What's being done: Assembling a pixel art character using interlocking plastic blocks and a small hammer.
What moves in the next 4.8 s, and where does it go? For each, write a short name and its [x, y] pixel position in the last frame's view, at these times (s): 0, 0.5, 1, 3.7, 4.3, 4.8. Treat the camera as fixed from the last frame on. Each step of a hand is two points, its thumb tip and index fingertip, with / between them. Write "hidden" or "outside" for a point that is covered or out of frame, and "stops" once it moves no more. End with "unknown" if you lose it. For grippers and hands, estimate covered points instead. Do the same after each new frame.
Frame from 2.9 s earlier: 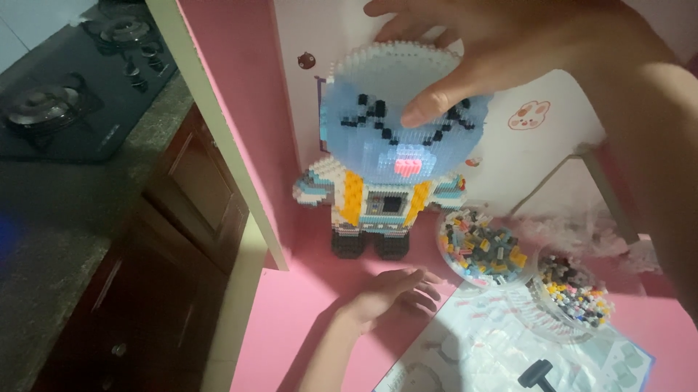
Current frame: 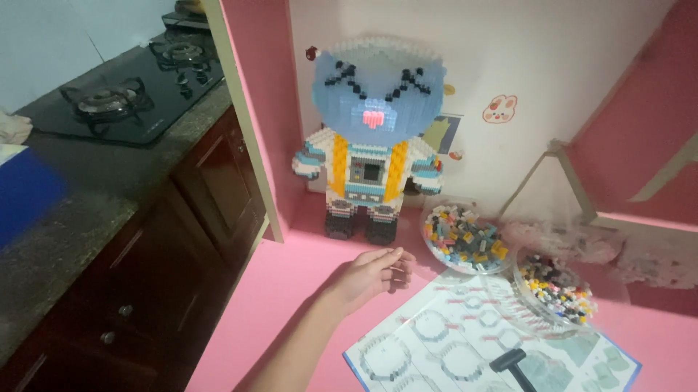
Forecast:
small black hammer: [520, 377] [520, 377] [520, 377] hidden [459, 372] [467, 369]
left hand: [402, 251]/[413, 262] [397, 251]/[404, 261] [389, 382]/[362, 352] outside [409, 385]/[356, 318] outside/[355, 314]

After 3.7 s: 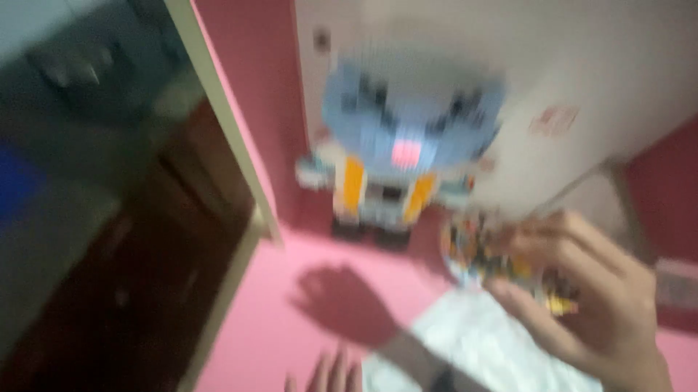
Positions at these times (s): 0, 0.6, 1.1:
left hand: [358, 382]/[355, 362] [403, 309]/[346, 230] [416, 317]/[345, 227]
right hand: [492, 282]/[510, 256] [451, 313]/[466, 292] [475, 307]/[489, 314]

